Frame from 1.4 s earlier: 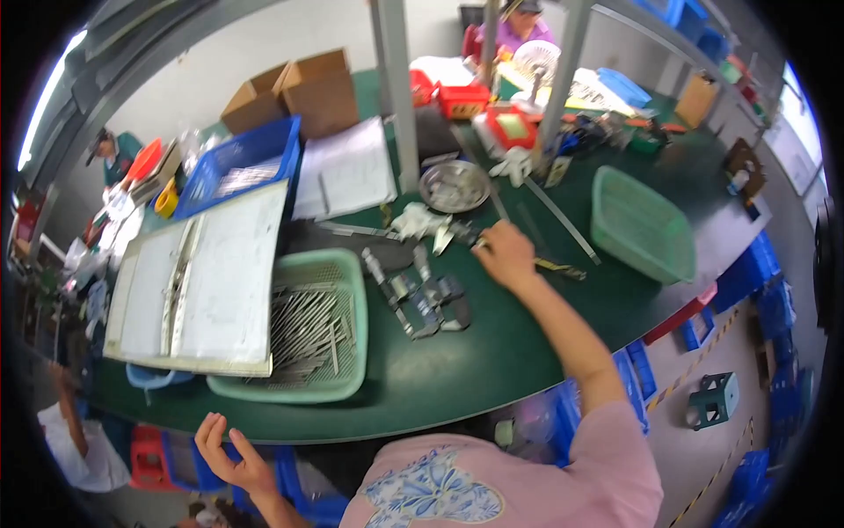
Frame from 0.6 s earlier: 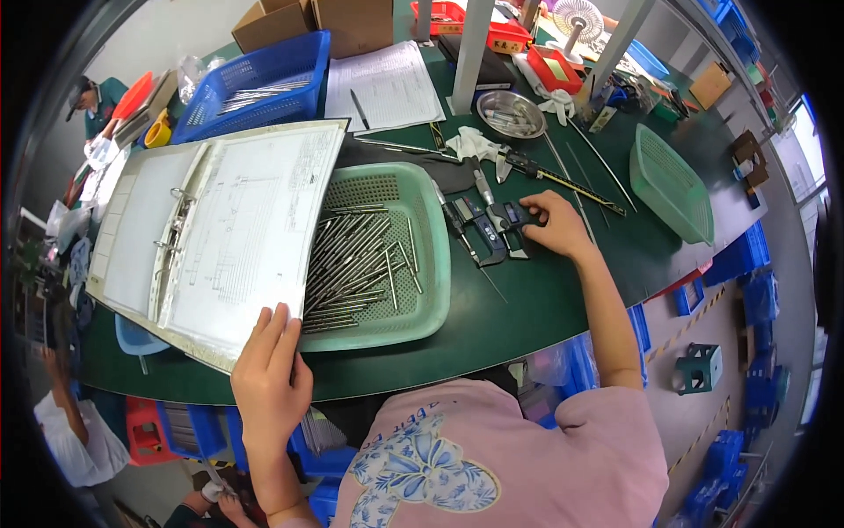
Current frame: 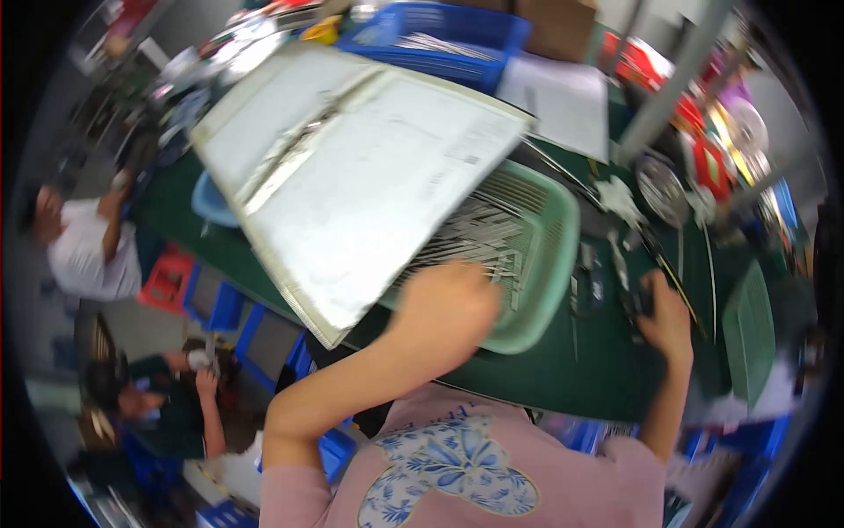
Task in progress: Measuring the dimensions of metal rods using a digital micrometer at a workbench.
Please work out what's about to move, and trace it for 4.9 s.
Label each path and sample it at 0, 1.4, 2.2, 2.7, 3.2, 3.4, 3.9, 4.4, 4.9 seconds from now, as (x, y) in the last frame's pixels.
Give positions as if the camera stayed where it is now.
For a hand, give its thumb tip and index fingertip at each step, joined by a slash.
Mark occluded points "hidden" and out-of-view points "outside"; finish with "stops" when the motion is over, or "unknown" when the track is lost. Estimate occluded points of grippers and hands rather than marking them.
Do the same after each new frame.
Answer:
digital micrometer: (636, 298) (671, 259) (451, 199) (447, 213) (453, 210) (449, 210) (444, 209) (423, 213) (446, 241)
thin steel rod: hidden (415, 221) (428, 262) (425, 263) (424, 268) (424, 271) (428, 273) (427, 271) (440, 277)
left hand: (483, 315)/(478, 299) (407, 240)/(400, 240) (420, 275)/(418, 272) (421, 275)/(417, 273) (423, 281)/(416, 276) (423, 283)/(415, 278) (425, 284)/(418, 280) (426, 282)/(418, 275) (443, 286)/(431, 280)
right hand: (645, 309)/(649, 283) (713, 225)/(682, 202) (545, 170)/(511, 180) (534, 190)/(491, 197) (531, 185)/(491, 196) (530, 186)/(490, 198) (526, 189)/(489, 200) (497, 231)/(485, 217) (489, 259)/(489, 217)

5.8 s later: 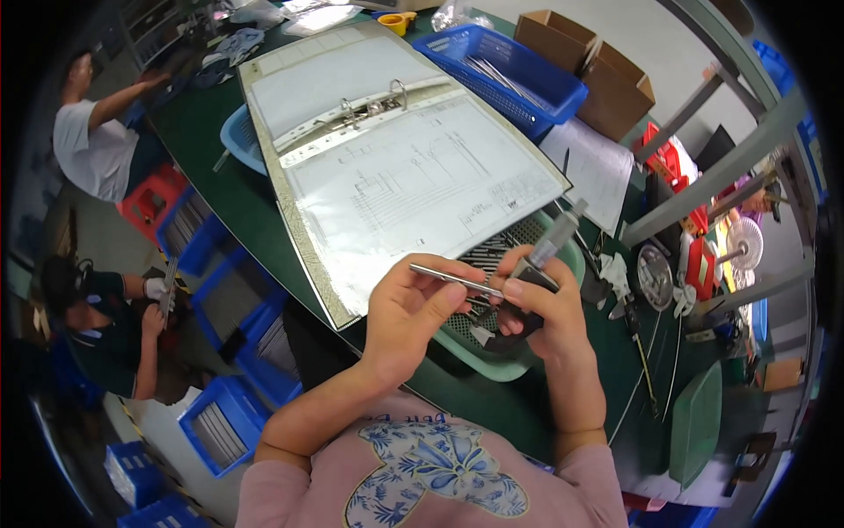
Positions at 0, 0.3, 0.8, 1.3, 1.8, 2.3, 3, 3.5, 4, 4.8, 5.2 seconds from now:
digital micrometer: (530, 282) (555, 290) (556, 288) (555, 291) (548, 293) (542, 292) (540, 294) (534, 292) (528, 289) stops
thin steel rod: (456, 280) (438, 278) (450, 291) (447, 296) (447, 298) (445, 296) (450, 305) (447, 302) (442, 300) (440, 300) (432, 304)
left hand: (461, 288)/(462, 268) (435, 279)/(437, 268) (452, 289)/(450, 280) (448, 293)/(447, 283) (447, 294)/(446, 286) (448, 294)/(444, 286) (455, 303)/(449, 294) (450, 310)/(443, 293) (458, 316)/(446, 292) stops
right hand: (512, 283)/(504, 268) (599, 235)/(536, 262) (606, 232)/(534, 261) (598, 230)/(534, 263) (589, 237)/(526, 271) (586, 231)/(520, 267) (586, 238)/(520, 269) (579, 236)/(509, 265) (572, 237)/(508, 262) (573, 235)/(503, 267) (564, 233)/(500, 264)

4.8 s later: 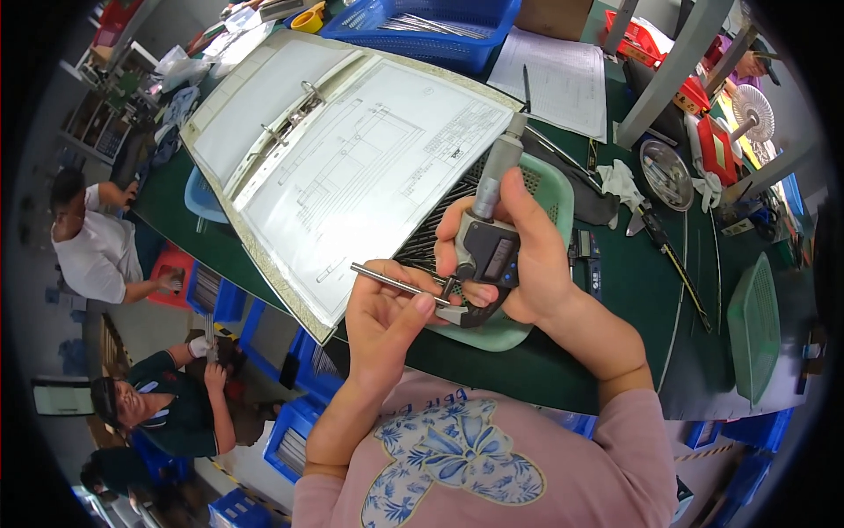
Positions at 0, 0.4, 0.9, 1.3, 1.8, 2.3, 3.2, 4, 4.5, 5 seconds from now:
digital micrometer: (488, 249) (485, 252) (488, 256) (538, 203) (645, 157) (609, 197) (559, 233) (550, 255) (542, 246) (537, 239)
thin steel rod: (404, 286) (397, 294) (395, 295) (406, 249) hidden hidden hidden hidden hidden hidden
thin steel rod: hidden hidden hidden hidden hidden (473, 250) (427, 249) (453, 266) (450, 265) (444, 261)
left hand: (426, 297)/(409, 276) (424, 301)/(404, 280) (421, 302)/(403, 285) (425, 253)/(401, 236) (460, 244)/(460, 238) (448, 229)/(449, 221) (384, 231)/(396, 223) (417, 242)/(420, 244) (414, 241)/(417, 243) (441, 263)/(446, 243)
right hand: (523, 165)/(449, 233) (516, 166)/(445, 230) (510, 172)/(448, 240) (574, 132)/(490, 160) (685, 134)/(618, 88) (650, 155)/(571, 130) (603, 146)/(521, 193) (602, 175)/(508, 223) (597, 156)/(503, 212) (577, 158)/(493, 204)

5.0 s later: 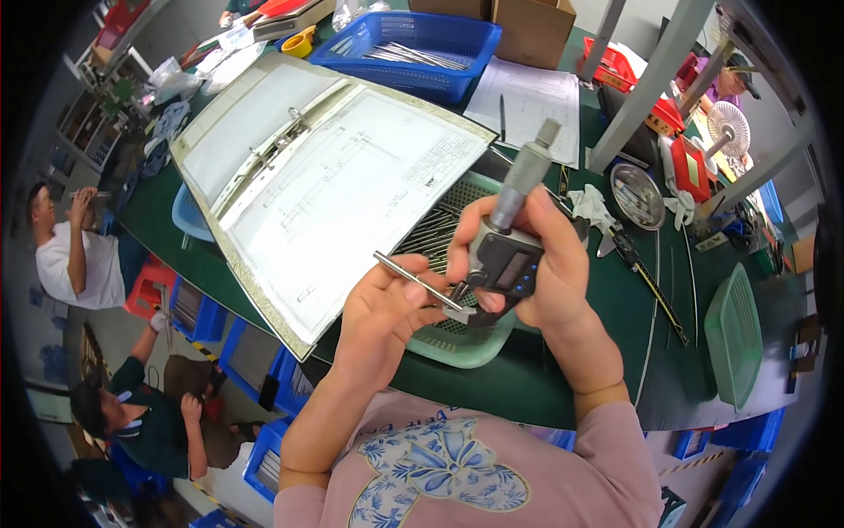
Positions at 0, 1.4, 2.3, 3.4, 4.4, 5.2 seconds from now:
digital micrometer: (504, 260) (496, 260) (604, 212) (599, 217) (525, 257) (542, 246)
thin steel rod: (419, 282) (406, 286) (460, 295) hidden hidden hidden
thin steel rod: hidden hidden hidden hidden (425, 276) (436, 308)
left hand: (417, 284)/(422, 266) (426, 296)/(428, 280) (445, 308)/(441, 301) (464, 245)/(466, 231) (397, 265)/(411, 243) (436, 305)/(449, 293)
right hand: (542, 185)/(464, 228) (532, 177)/(456, 230) (662, 149)/(563, 155) (661, 154)/(573, 161) (576, 175)/(484, 220) (577, 164)/(500, 210)

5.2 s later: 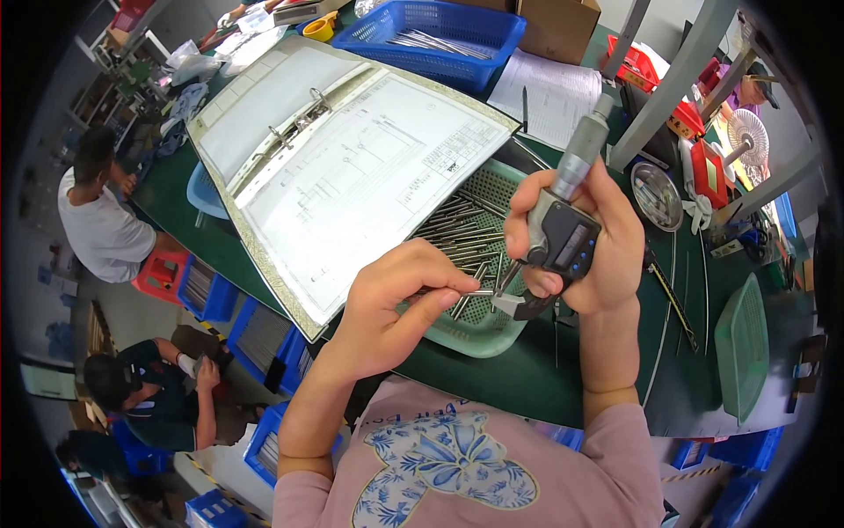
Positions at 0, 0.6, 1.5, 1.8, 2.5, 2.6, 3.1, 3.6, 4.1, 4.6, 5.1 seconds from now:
digital micrometer: (562, 235) (523, 255) (528, 251) (555, 238) (543, 240) (543, 240) (537, 245) (556, 209) (632, 194) (609, 197) (568, 236)
thin steel rod: (451, 293) (452, 309) (427, 301) (445, 285) (445, 281) (445, 283) (443, 288) (398, 241) hidden hidden hidden
left hand: (451, 290)/(465, 279) (451, 315)/(471, 305) (375, 245)/(381, 241) (410, 279)/(442, 267) (449, 285)/(449, 269) (451, 286)/(451, 270) (451, 293)/(450, 275) (430, 252)/(425, 243) (465, 226)/(462, 222) (476, 229)/(483, 214) (440, 243)/(446, 216)
right hand: (600, 155)/(521, 196) (541, 167)/(475, 231) (547, 164)/(484, 230) (588, 149)/(517, 208) (581, 154)/(506, 206) (576, 154)/(505, 207) (572, 155)/(500, 216) (605, 133)/(514, 169) (689, 139)/(601, 136) (663, 134)/(577, 142) (625, 156)/(526, 192)

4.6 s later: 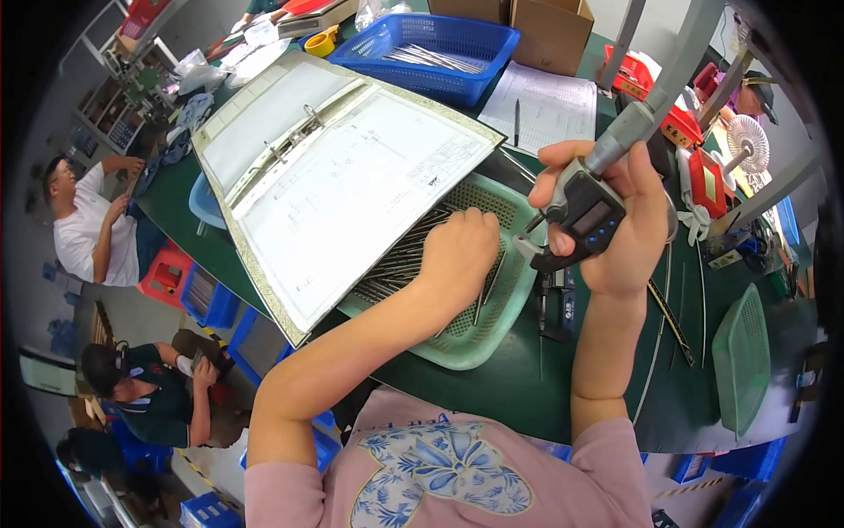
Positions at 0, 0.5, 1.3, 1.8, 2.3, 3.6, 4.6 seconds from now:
digital micrometer: (584, 211) (539, 252) (540, 262) (528, 278) (509, 300) (505, 297) (491, 287)
thin steel rod: hidden (433, 269) (418, 271) (430, 311) (437, 334) (435, 330) (419, 323)
left hand: (464, 244)/(471, 230) (414, 258)/(422, 233) (403, 256)/(409, 245) (436, 314)/(445, 301) (441, 339)/(446, 330) (452, 344)/(442, 333) (428, 317)/(433, 292)
right hand: (642, 143)/(551, 156) (599, 169)/(496, 208) (594, 178)/(494, 222) (579, 183)/(479, 241) (544, 197)/(463, 276) (538, 198)/(459, 279) (509, 203)/(454, 275)

